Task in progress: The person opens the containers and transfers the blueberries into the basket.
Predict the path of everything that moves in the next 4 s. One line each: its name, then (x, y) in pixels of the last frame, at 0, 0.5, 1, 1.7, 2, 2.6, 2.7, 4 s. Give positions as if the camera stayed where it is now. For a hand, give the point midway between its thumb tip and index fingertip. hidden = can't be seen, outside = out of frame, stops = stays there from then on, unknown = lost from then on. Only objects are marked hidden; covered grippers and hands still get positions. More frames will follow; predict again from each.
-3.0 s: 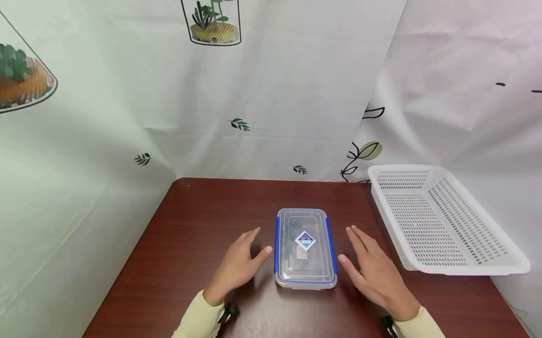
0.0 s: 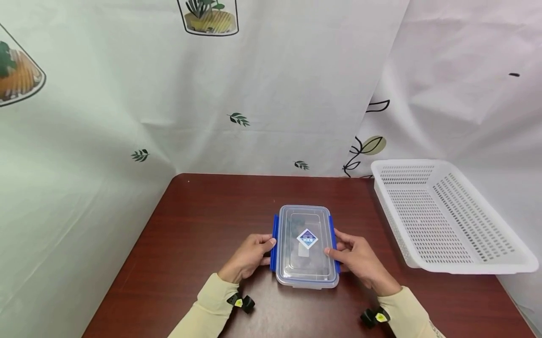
right hand: (326, 242) (325, 242) (325, 242) (329, 245) (330, 245) (331, 245) (330, 245) (340, 248)

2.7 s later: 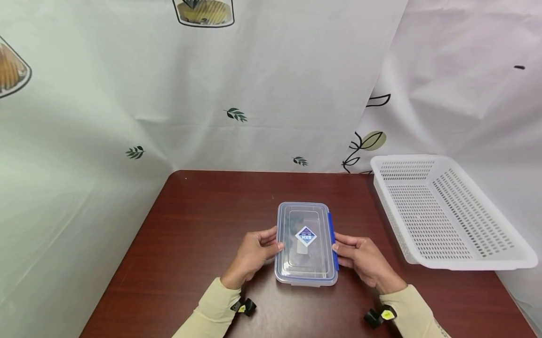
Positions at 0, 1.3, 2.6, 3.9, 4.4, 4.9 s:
clear plastic lid with diamond label: (306, 241) (306, 243) (301, 239) (212, 247) stops
left hand: (278, 239) (277, 239) (271, 236) (181, 241) (185, 241) (200, 230)
right hand: (329, 241) (339, 245) (324, 238) (223, 243) stops

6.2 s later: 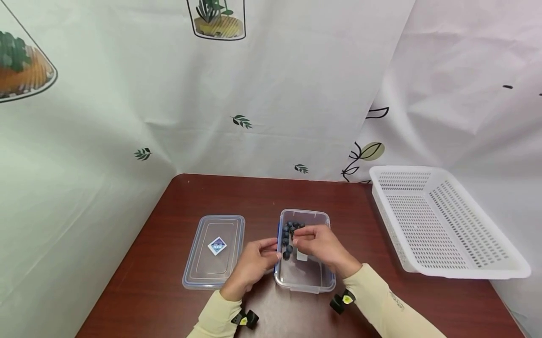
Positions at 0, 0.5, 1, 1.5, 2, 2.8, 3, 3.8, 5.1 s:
blueberry: (290, 249) (290, 249) (289, 249) (288, 249) (288, 240) (392, 219) (419, 214) (424, 238) (424, 238)
right hand: (291, 240) (288, 244) (284, 250) (281, 250) (284, 240) unknown

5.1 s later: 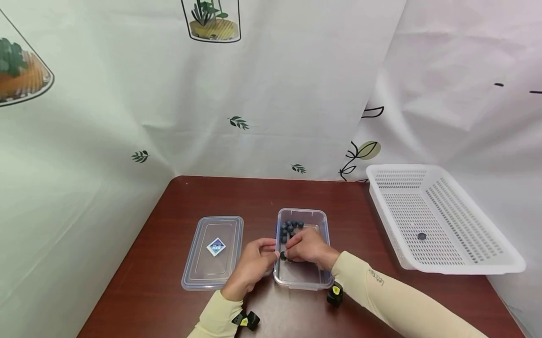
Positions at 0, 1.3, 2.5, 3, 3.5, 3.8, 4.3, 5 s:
blueberry: (283, 255) (301, 231) (423, 263) stops
right hand: (282, 256) (299, 233) unknown

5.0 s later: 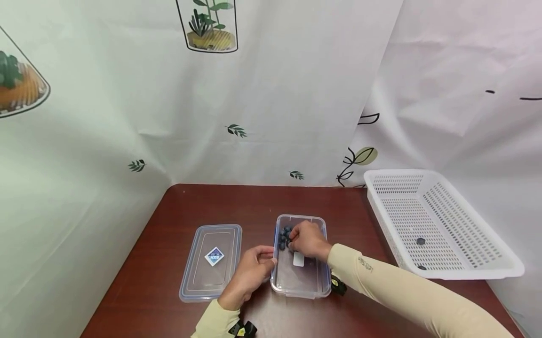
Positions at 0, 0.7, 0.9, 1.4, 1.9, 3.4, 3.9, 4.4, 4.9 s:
blueberry: (289, 243) (287, 237) (287, 232) (329, 213) (399, 203) hidden (410, 245) stops
right hand: (287, 246) (285, 242) (287, 238) (329, 215) (398, 206) (330, 212) (296, 228) (287, 233) (284, 240)

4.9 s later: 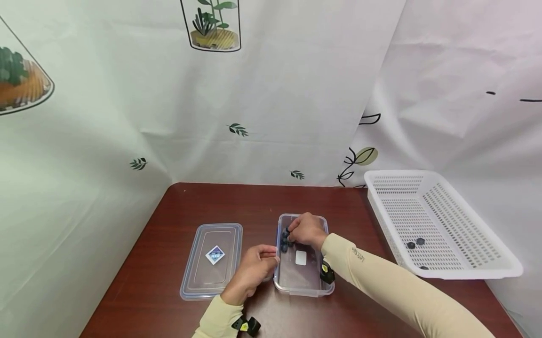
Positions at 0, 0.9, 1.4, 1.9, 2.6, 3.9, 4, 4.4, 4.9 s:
blueberry: (288, 234) (300, 221) (364, 200) (423, 209) (403, 241) stops
right hand: (285, 239) (298, 221) (361, 198) (427, 207) (404, 200) (297, 233) (298, 233) (294, 235) (287, 233)

